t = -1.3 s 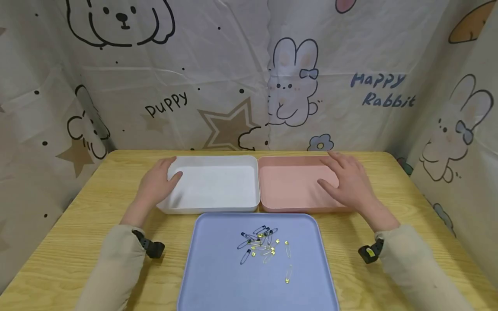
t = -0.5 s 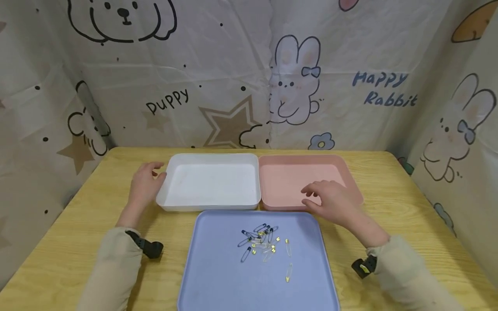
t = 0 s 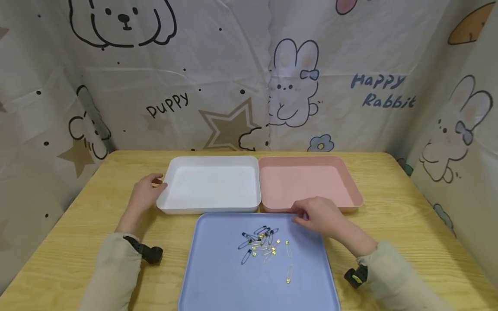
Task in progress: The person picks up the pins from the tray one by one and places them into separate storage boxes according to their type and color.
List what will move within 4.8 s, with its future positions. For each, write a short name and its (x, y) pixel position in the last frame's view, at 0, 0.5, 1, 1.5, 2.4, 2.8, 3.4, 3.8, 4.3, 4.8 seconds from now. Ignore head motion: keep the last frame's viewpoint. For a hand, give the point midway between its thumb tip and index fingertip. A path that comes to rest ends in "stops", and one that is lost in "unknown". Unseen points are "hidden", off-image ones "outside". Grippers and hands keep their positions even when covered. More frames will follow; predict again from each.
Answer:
gold safety pin: (289, 249) (289, 249) (289, 249) (289, 246) (290, 246) (290, 239) (281, 232) (266, 231) (257, 209) (249, 193)
right hand: (291, 215) (286, 232) (287, 236) (286, 234) (285, 235) (289, 232) (281, 229) (266, 227) (258, 205) (250, 193)

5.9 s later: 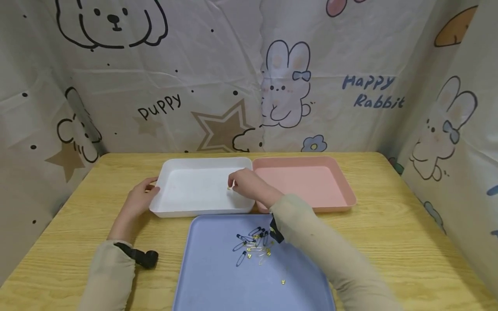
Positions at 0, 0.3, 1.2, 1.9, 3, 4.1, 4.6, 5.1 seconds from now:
gold safety pin: (263, 253) (263, 253) (263, 253) (263, 253) hidden (267, 241) (262, 233) (254, 213)
right hand: (232, 187) (230, 185) (237, 191) (257, 223) (268, 250) (268, 236) (261, 228) (257, 212)

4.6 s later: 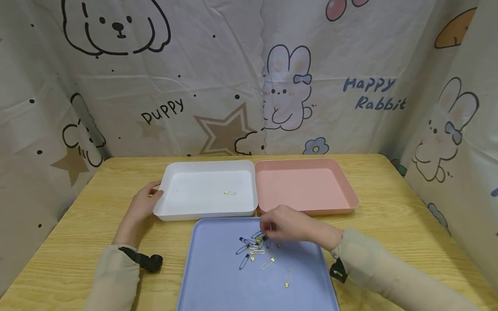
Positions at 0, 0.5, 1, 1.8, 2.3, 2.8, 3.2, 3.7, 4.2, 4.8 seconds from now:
gold safety pin: (265, 236) (257, 215) (251, 204) (240, 190) (236, 187) (234, 188) (233, 189) (233, 191) (236, 192) (237, 195)
right hand: (264, 230) (259, 214) (251, 202) (240, 190) (236, 187) (233, 185) (232, 186) (232, 187) (234, 187) (241, 189)

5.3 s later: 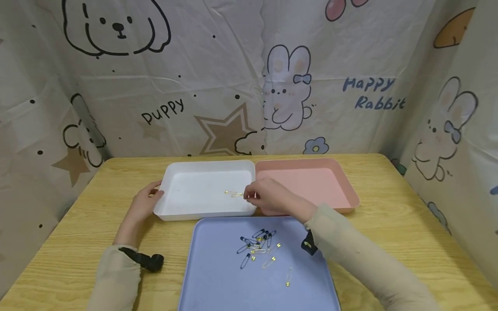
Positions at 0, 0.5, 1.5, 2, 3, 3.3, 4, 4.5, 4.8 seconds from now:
gold safety pin: (289, 278) (289, 278) (289, 278) (289, 278) (289, 278) (290, 280) (288, 272) (286, 260) (284, 255)
right hand: (247, 198) (258, 213) (281, 245) (286, 259) (291, 272) (291, 272) (291, 263) (288, 254) (284, 250)

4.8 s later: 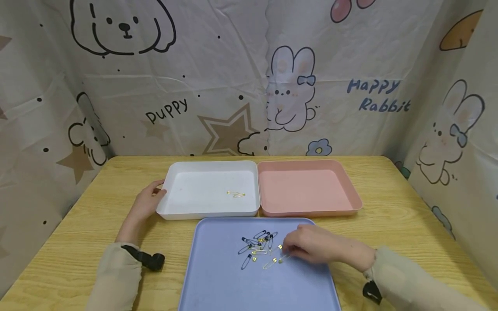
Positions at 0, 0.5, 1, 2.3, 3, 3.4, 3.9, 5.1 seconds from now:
gold safety pin: (286, 257) (279, 247) (271, 233) (248, 193) (239, 189) (235, 186) (233, 186) (234, 190)
right hand: (286, 251) (281, 241) (274, 225) (252, 189) (242, 186) (238, 184) (236, 183) (239, 187)

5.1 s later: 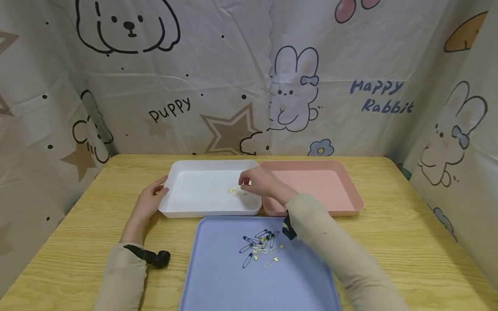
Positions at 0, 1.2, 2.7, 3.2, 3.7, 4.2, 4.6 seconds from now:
right hand: (241, 186) (261, 195) (274, 240) (274, 256) stops

